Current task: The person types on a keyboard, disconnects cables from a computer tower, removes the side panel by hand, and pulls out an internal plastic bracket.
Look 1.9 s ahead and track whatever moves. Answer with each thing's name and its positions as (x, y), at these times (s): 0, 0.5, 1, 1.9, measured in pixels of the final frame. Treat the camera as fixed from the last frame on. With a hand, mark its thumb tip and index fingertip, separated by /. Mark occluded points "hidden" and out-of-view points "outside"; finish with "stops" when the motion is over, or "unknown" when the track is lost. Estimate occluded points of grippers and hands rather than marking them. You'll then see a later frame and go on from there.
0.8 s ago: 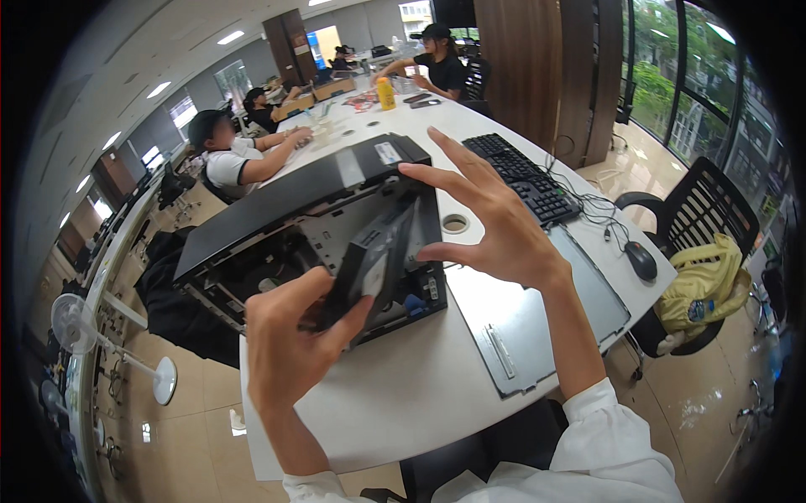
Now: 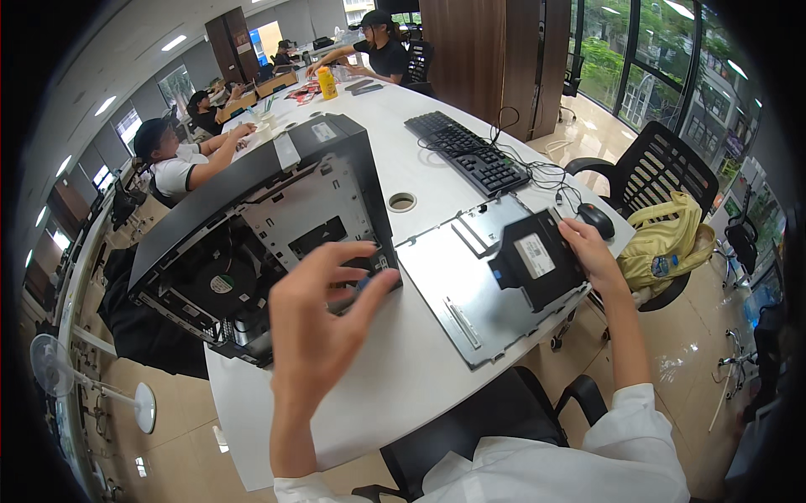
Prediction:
left hand: (383, 276)/(368, 251) (247, 243)/(243, 233) (221, 243)/(214, 234) (224, 238)/(191, 205)
right hand: (557, 223)/(545, 223) (543, 240)/(546, 224) (526, 252)/(538, 228) (547, 237)/(551, 221)

